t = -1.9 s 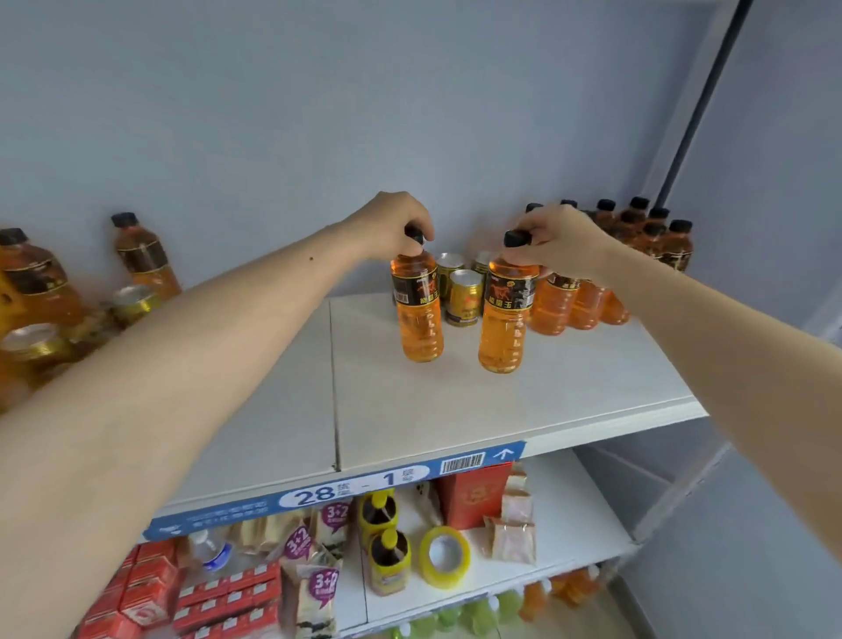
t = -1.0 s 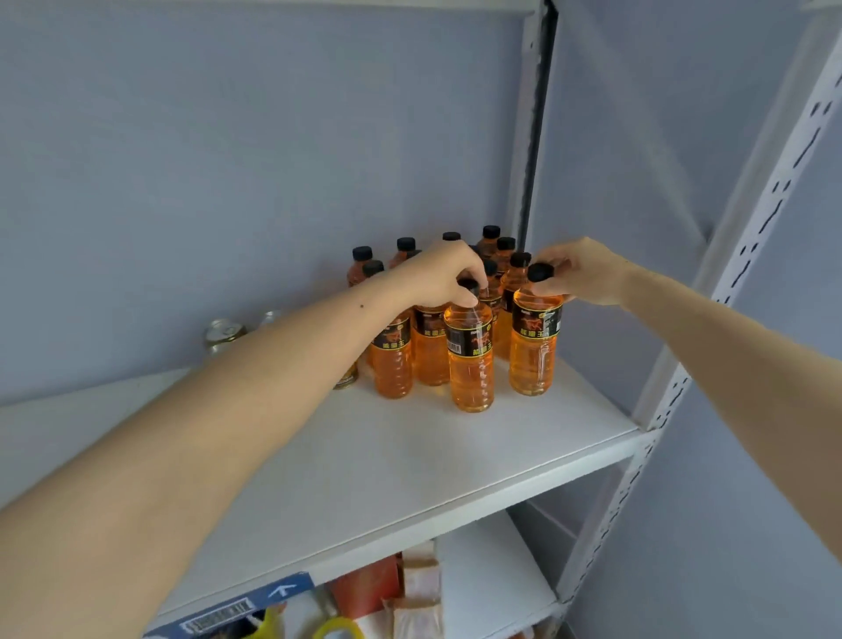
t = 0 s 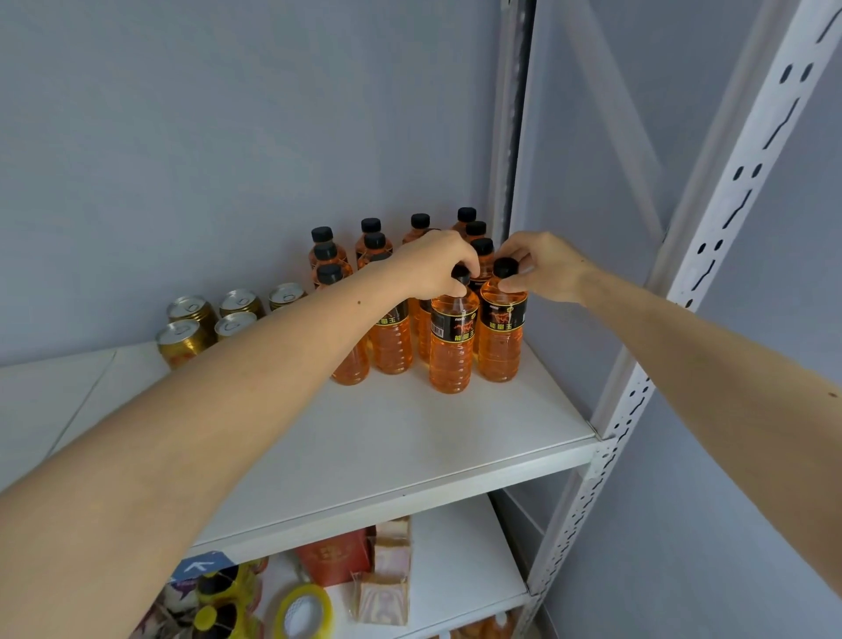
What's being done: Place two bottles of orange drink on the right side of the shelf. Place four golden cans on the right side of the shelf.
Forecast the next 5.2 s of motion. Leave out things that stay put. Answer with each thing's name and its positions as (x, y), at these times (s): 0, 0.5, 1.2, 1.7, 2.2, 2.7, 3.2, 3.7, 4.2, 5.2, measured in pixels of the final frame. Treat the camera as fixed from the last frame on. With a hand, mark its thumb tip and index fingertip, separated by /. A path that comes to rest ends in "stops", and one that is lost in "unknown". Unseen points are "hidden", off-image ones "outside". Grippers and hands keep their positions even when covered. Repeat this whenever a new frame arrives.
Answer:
left hand: (464, 287)/(480, 267) (460, 284)/(470, 246) (144, 321)/(143, 297) outside outside outside outside outside outside outside
right hand: (500, 286)/(493, 261) (500, 274)/(497, 243) (199, 288)/(193, 262) outside outside outside outside outside outside outside

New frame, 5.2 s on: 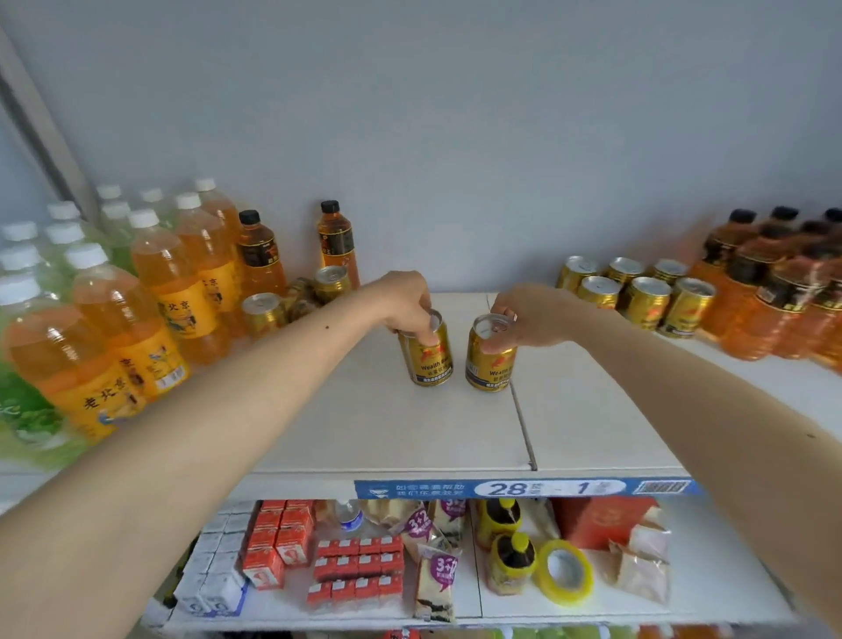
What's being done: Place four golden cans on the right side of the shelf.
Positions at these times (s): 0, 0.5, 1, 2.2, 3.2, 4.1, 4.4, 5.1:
golden can: (428, 350) (593, 345) (658, 334) stops
golden can: (491, 352) (663, 346) (711, 330) (721, 334) stops
golden can: (264, 318) (264, 318) (264, 318) (264, 318) (264, 318) (264, 318) (268, 326) (277, 335)
golden can: (301, 310) (301, 310) (301, 310) (301, 310) (301, 310) (301, 310) (301, 310) (329, 320)
left hand: (436, 339)/(426, 319) (612, 336)/(595, 295) (674, 333)/(669, 286) (688, 338)/(679, 291) (588, 325)/(572, 294) (305, 346)/(295, 307) (272, 333)/(261, 283) (287, 322)/(285, 296)
right hand: (477, 346)/(491, 322) (652, 339)/(677, 323) (695, 321)/(718, 293) (710, 335)/(719, 302) (635, 315)/(615, 270) (357, 343)/(358, 305) (312, 350)/(330, 309) (331, 328)/(334, 298)

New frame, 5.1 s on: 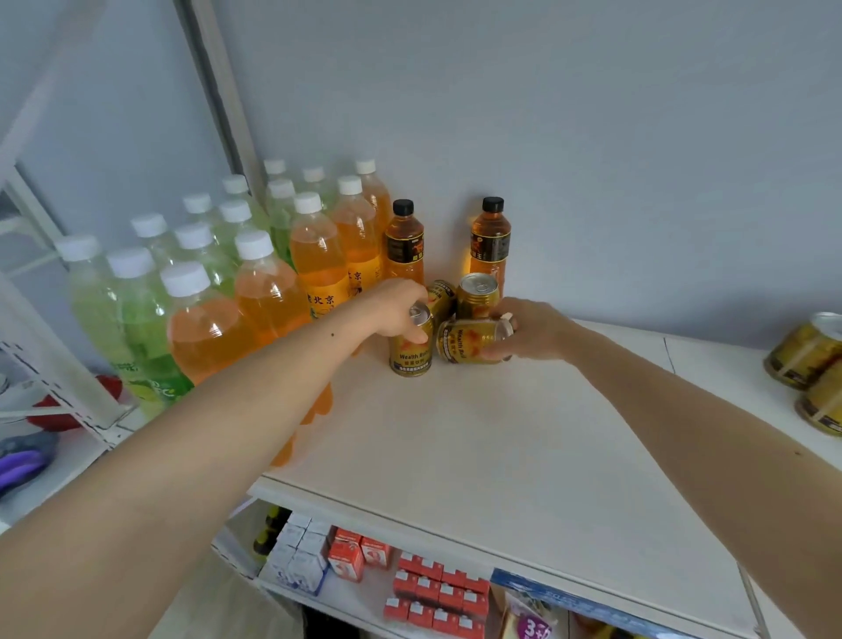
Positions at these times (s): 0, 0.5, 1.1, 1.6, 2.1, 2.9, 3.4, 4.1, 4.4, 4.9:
golden can: (410, 343) (443, 347) (464, 351) (624, 393) (814, 442) (811, 427) outside outside outside outside
golden can: (474, 340) (520, 352) (546, 358) (749, 414) outside outside outside stops
left hand: (428, 335)/(428, 302) (454, 350)/(465, 308) (474, 354)/(490, 313) (654, 410)/(654, 349) outside outside outside outside outside outside
right hand: (478, 353)/(483, 315) (513, 346)/(504, 307) (539, 353)/(546, 314) (749, 415)/(759, 371) outside outside outside outside outside outside

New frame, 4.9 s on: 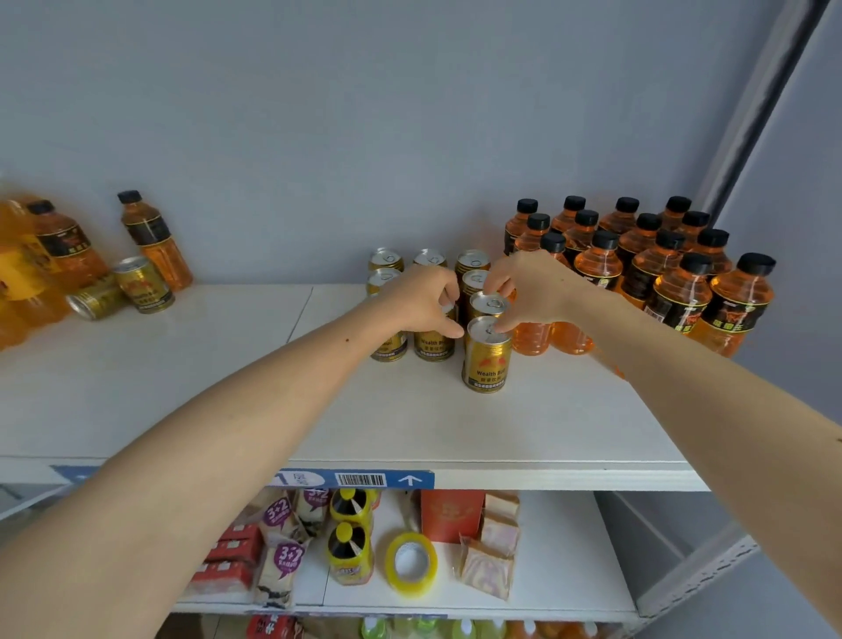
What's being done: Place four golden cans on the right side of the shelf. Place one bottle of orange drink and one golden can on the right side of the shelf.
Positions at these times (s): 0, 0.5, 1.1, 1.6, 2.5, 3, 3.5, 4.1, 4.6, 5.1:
golden can: (143, 285) (143, 285) (143, 285) (140, 283) (162, 290) (167, 293) (199, 301) (315, 354) (418, 366) (434, 360)
orange drink bottle with black cap: (155, 241) (155, 241) (155, 241) (155, 241) (200, 246) (237, 260) (293, 279) (446, 333) (571, 345) (593, 331)
left hand: (462, 335)/(456, 298) (260, 322)/(256, 298) (93, 321)/(92, 298) (109, 294)/(111, 262) (154, 281)/(151, 260) (160, 287)/(156, 267) (185, 300)/(189, 275) (312, 361)/(312, 327) (438, 376)/(410, 350) (457, 368)/(433, 343)
right hand: (489, 329)/(483, 293) (303, 322)/(299, 292) (137, 296)/(134, 268) (122, 234)/(119, 193) (155, 199)/(168, 195) (187, 210)/(195, 203) (231, 219)/(241, 210) (393, 264)/(402, 254) (567, 281)/(566, 262) (600, 272)/(597, 256)

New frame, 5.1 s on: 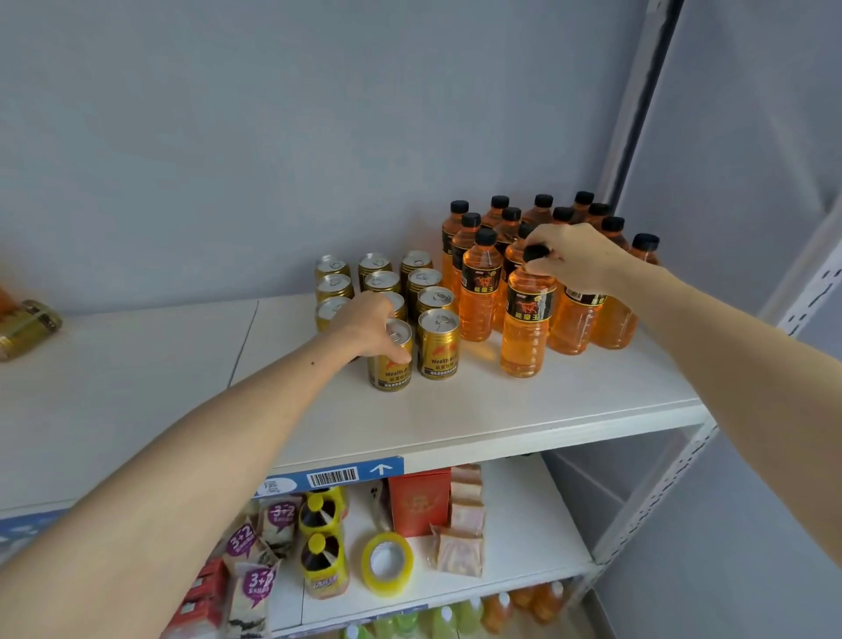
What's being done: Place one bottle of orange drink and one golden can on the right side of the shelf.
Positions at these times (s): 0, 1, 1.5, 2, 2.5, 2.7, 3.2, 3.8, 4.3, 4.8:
orange drink bottle with black cap: (528, 314) (540, 308) (542, 304) (514, 304) stops
golden can: (25, 329) (25, 329) (25, 329) (25, 329) (25, 329) (25, 329) (25, 329) (15, 325) (8, 329) outside
left hand: (412, 359)/(387, 338) (403, 358)/(392, 334) (404, 359)/(398, 315) (385, 353)/(372, 314) (122, 394)/(118, 348) outside outside (5, 352)/outside (12, 355)/outside outside
right hand: (526, 259)/(522, 246) (531, 264)/(532, 250) (536, 263)/(532, 244) (487, 246)/(486, 222) (203, 297)/(201, 281) (87, 317)/(87, 298) outside (23, 301)/(48, 308) (3, 306)/(27, 304) outside/(19, 297)

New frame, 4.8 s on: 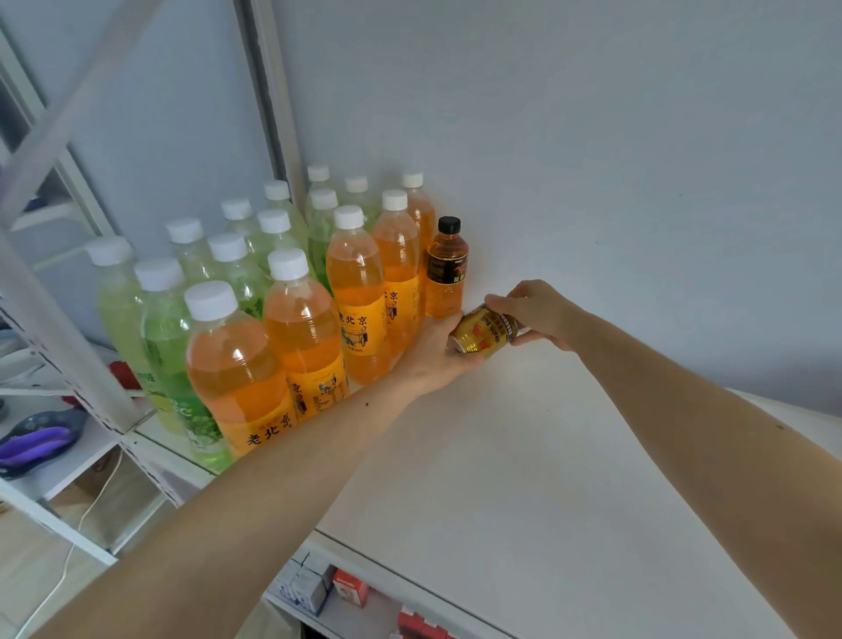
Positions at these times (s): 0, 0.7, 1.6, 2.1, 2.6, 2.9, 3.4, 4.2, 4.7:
golden can: (484, 331) (445, 362) (571, 390) (840, 532) outside outside outside outside outside
orange drink bottle with black cap: (446, 269) (445, 275) (652, 347) outside outside outside outside outside outside
left hand: (487, 355)/(477, 322) (460, 353)/(445, 309) (604, 398)/(584, 341) outside outside outside outside outside outside
right hand: (485, 297)/(499, 309) (441, 229)/(451, 233) (682, 279)/(693, 291) outside outside outside outside outside outside

